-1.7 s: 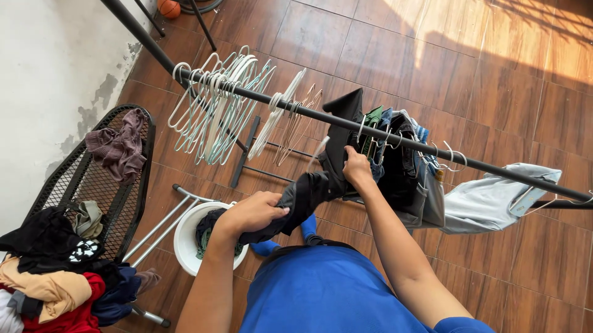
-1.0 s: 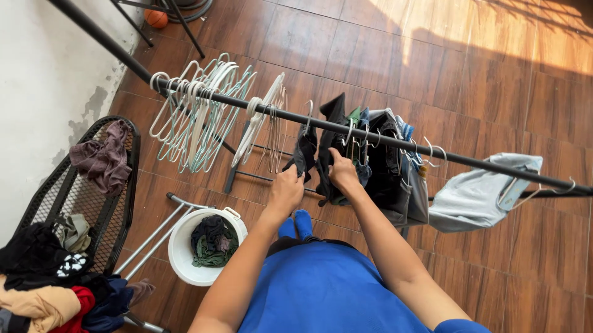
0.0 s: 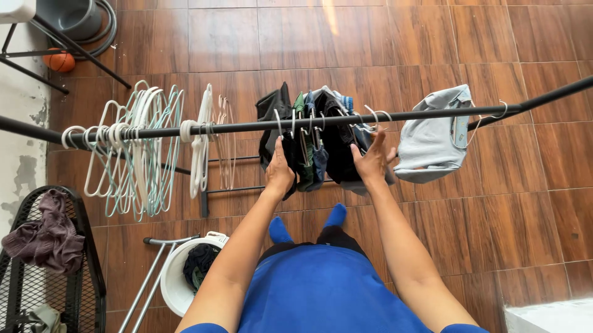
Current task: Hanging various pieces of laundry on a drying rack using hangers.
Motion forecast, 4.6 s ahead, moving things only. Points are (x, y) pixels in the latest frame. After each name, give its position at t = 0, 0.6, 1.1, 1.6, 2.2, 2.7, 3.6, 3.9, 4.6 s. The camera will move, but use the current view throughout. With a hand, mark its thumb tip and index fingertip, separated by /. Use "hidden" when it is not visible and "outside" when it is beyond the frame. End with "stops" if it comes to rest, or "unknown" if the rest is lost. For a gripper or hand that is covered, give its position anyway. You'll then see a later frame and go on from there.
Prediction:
dark grey garment on a hanger: (274, 148) (307, 135) (343, 140) (347, 137) (377, 133) stops
bunch of mixed clothes on hangers: (334, 143) (357, 123) (396, 129) (411, 121) (418, 151) hidden hidden hidden hidden
light grey garment on a hanger: (434, 137) (434, 137) (420, 105) (432, 121) (432, 121) hidden hidden hidden hidden
left hand: (288, 164)/(275, 135) (338, 157)/(328, 131) (373, 158)/(369, 129) (361, 157)/(347, 129) (270, 193)/(255, 180) (182, 299)/(172, 294) outside outside outside
right hand: (353, 145)/(380, 125) (364, 134)/(377, 111) (400, 136)/(412, 118) (379, 142)/(391, 130) (277, 180)/(270, 165) (187, 276)/(174, 275) outside outside outside

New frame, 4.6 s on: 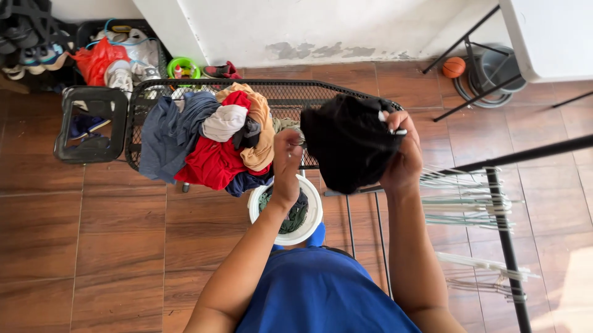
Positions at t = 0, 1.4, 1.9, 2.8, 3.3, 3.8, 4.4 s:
black T-shirt with white print: (350, 141) (355, 212) (359, 231) (360, 231) (361, 216) (343, 225) (353, 244)
left hand: (301, 148)/(299, 141) (369, 207)/(380, 196) (323, 227)/(325, 215) (311, 196)/(309, 202) (308, 219)/(304, 208) (324, 218)/(324, 208) (365, 240)/(365, 228)
right hand: (396, 139)/(394, 131) (390, 222)/(392, 206) (427, 214)/(418, 207) (449, 242)/(433, 232) (441, 215)/(442, 212) (403, 233)/(404, 225) (438, 226)/(444, 221)

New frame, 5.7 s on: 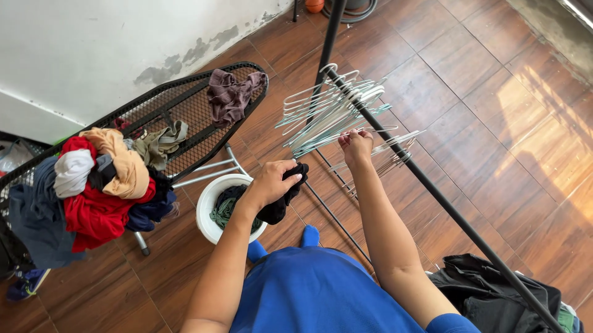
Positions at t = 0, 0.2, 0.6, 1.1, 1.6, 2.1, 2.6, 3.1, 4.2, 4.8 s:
black T-shirt with white print: (285, 192) (292, 195) (307, 198) (291, 203) (276, 199) (244, 185) (220, 206) (228, 203) (220, 190) (250, 208)
white hanger: (357, 135) (362, 135) (359, 133) (358, 126) (319, 162) (300, 195) (284, 159) (235, 174) (246, 174) (242, 179)
left hand: (300, 175)/(298, 168) (304, 180)/(301, 167) (309, 184)/(309, 178) (306, 189)/(301, 186) (272, 174)/(266, 177) (233, 171)/(231, 170) (223, 168)/(213, 164) (214, 174)/(206, 173) (172, 166)/(163, 164) (229, 193)/(223, 191)
right hand: (354, 129)/(354, 129) (358, 128)/(358, 130) (355, 128)/(359, 124) (363, 121)/(363, 121) (315, 153)/(316, 155) (290, 183)/(284, 195) (294, 163)/(289, 163) (265, 168)/(262, 173) (265, 169)/(267, 170) (243, 180)/(252, 176)

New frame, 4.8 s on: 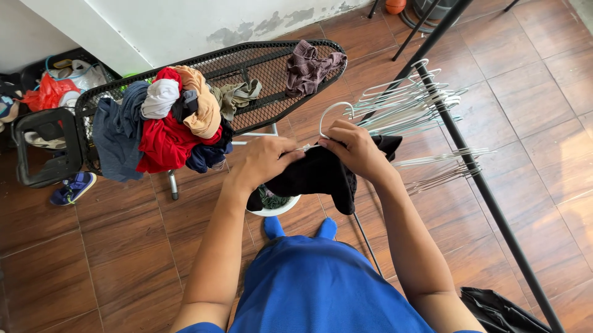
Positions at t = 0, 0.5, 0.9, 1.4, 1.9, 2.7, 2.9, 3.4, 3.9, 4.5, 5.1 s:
black T-shirt with white print: (320, 171) (308, 158) (306, 163) (321, 192) (381, 223) (475, 293) (477, 290) (469, 287) (486, 295) stops
white hanger: (324, 141) (303, 135) (313, 145) (345, 175) (440, 246) outside outside outside outside outside hidden
left hand: (304, 152)/(296, 150) (271, 145)/(268, 144) (285, 157)/(283, 155) (311, 204)/(308, 201) (411, 277)/(407, 265) outside outside outside (522, 319)/(527, 308) (400, 218)/(402, 210) (266, 170)/(266, 164)
right hand: (322, 143)/(330, 142) (389, 144)/(386, 133) (370, 143)/(367, 133) (385, 164)/(385, 158) (439, 230)/(457, 221) outside/(531, 316) outside/(541, 324) (521, 332)/(528, 325) (528, 315)/(541, 306) (415, 213)/(417, 203) (287, 159)/(282, 149)

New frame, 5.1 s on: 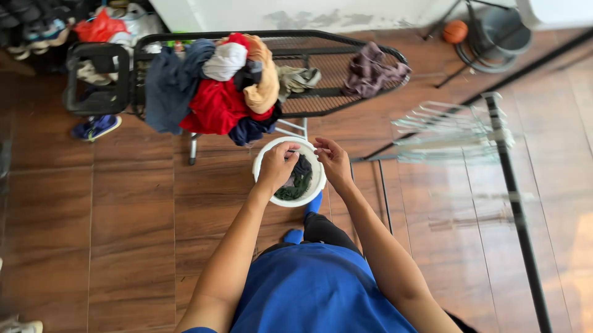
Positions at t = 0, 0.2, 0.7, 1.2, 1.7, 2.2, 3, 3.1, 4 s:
peach garment: (262, 79) (262, 79) (249, 50) (266, 9) outside (316, 64) (317, 82) (315, 77) (360, 67)
left hand: (297, 154)/(298, 147) (275, 133)/(272, 121) (264, 96)/(255, 58) (263, 87)/(247, 56) (261, 92)/(256, 68) (291, 52)/(317, 50) (292, 65)/(317, 62) (277, 49)/(300, 52) (308, 105)/(311, 104)
right hand: (319, 149)/(317, 138) (284, 120)/(283, 110) (264, 75)/(263, 77) (292, 19)/(290, 8) outside (378, 59)/(362, 61) (357, 104)/(357, 94) (372, 96)/(372, 93) (417, 53)/(427, 66)

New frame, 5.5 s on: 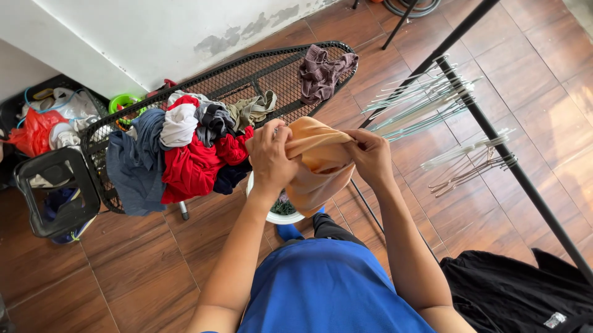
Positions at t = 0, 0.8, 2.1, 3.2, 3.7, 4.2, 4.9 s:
peach garment: (317, 162) (352, 169) (400, 192) (400, 185) (385, 185) (355, 185) (348, 180)
light blue wire hanger: hidden hidden hidden (416, 135) (410, 135) (372, 179) (401, 130)
left hand: (301, 142)/(289, 135) (328, 156)/(326, 158) (403, 173)/(393, 180) (406, 161)/(398, 166) (394, 164)/(385, 169) (357, 157)/(353, 165) (357, 147)/(355, 149)
right hand: (344, 139)/(340, 133) (384, 163)/(383, 154) (424, 120)/(428, 122) (436, 126)/(435, 127) (431, 134)/(427, 132) (384, 163)/(379, 165) (450, 149)/(443, 155)

